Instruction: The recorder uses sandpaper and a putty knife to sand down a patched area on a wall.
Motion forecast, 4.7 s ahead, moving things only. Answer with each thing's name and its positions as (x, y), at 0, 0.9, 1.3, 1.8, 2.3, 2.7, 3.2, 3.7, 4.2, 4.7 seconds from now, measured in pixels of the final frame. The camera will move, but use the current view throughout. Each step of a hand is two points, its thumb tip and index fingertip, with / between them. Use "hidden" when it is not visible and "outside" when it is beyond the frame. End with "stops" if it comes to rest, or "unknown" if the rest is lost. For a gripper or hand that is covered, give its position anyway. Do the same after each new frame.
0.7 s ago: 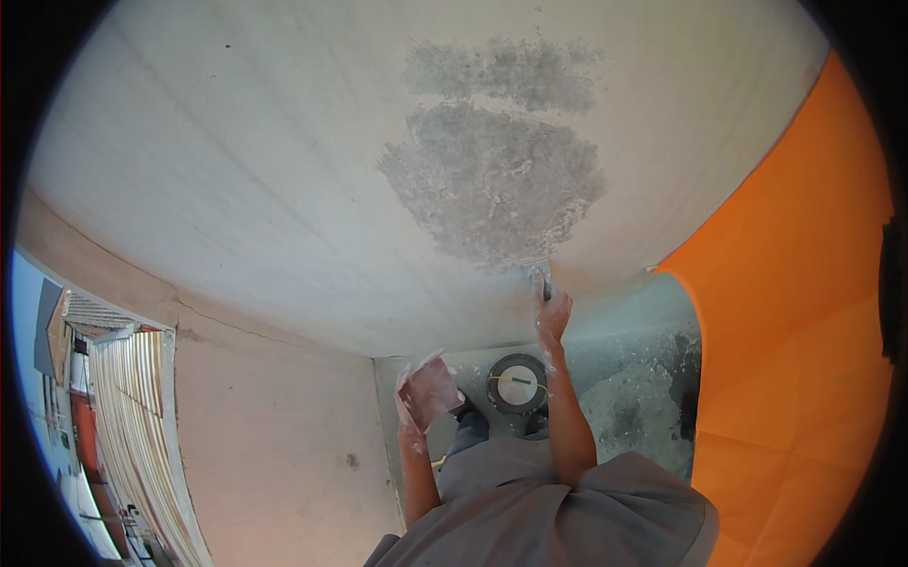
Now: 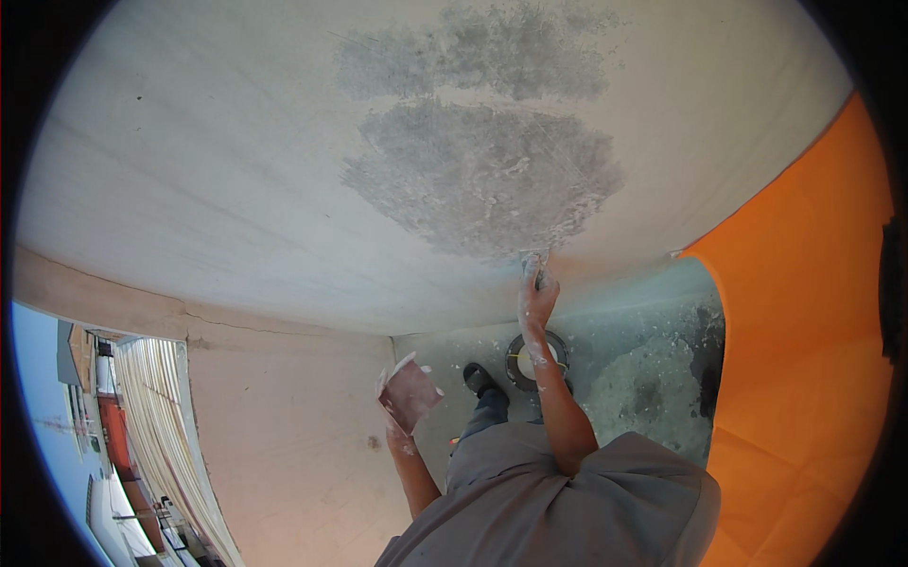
reddish-brown sandpaper sheet: (410, 394) (418, 381) (422, 381) (452, 392) (458, 430) (395, 431) (368, 434) (428, 394) (444, 380) (434, 391)
putty knife with dark handle: (535, 271) (561, 287) (567, 281) (553, 353) (596, 272) (540, 339) (548, 341) (549, 280) stops
left hand: (381, 372)/(413, 356) (389, 361)/(425, 341) (386, 361)/(426, 337) (421, 363)/(465, 348) (432, 403)/(474, 391) (367, 410)/(396, 390) (344, 413)/(363, 392) (402, 372)/(431, 349) (416, 360)/(447, 335) (406, 368)/(437, 345)
right hand: (534, 257)/(525, 267) (550, 292)/(547, 292) (561, 290)/(569, 291) (554, 360)/(560, 353) (591, 272)/(582, 288) (538, 341)/(543, 354) (546, 343)/(548, 355) (548, 286)/(554, 283) (537, 285)/(536, 291) (541, 286)/(546, 280)

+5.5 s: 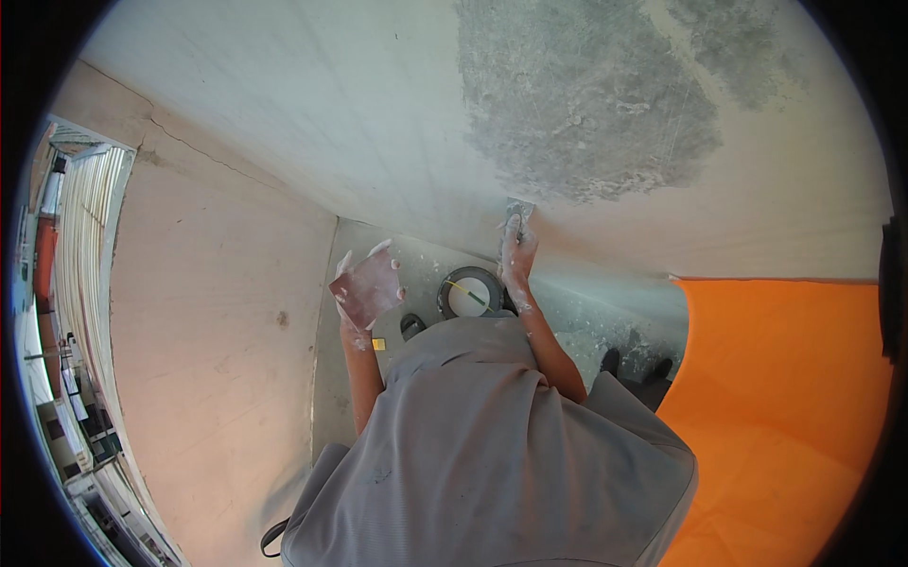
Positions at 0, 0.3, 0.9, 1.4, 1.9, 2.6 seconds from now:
reddish-brown sandpaper sheet: (367, 288) (381, 294) (387, 279) (369, 285) (371, 304) (344, 319)
putty knife with dark handle: (518, 223) (536, 223) (460, 223) (526, 241) (553, 173) (482, 62)
left hand: (348, 255)/(389, 240) (362, 260)/(403, 248) (366, 245)/(410, 238) (353, 252)/(390, 245) (363, 266)/(400, 274) (326, 290)/(361, 285)
right hand: (514, 216)/(501, 229) (537, 231)/(546, 227) (460, 236)/(475, 231) (528, 262)/(532, 244) (568, 188)/(584, 193) (517, 80)/(532, 58)

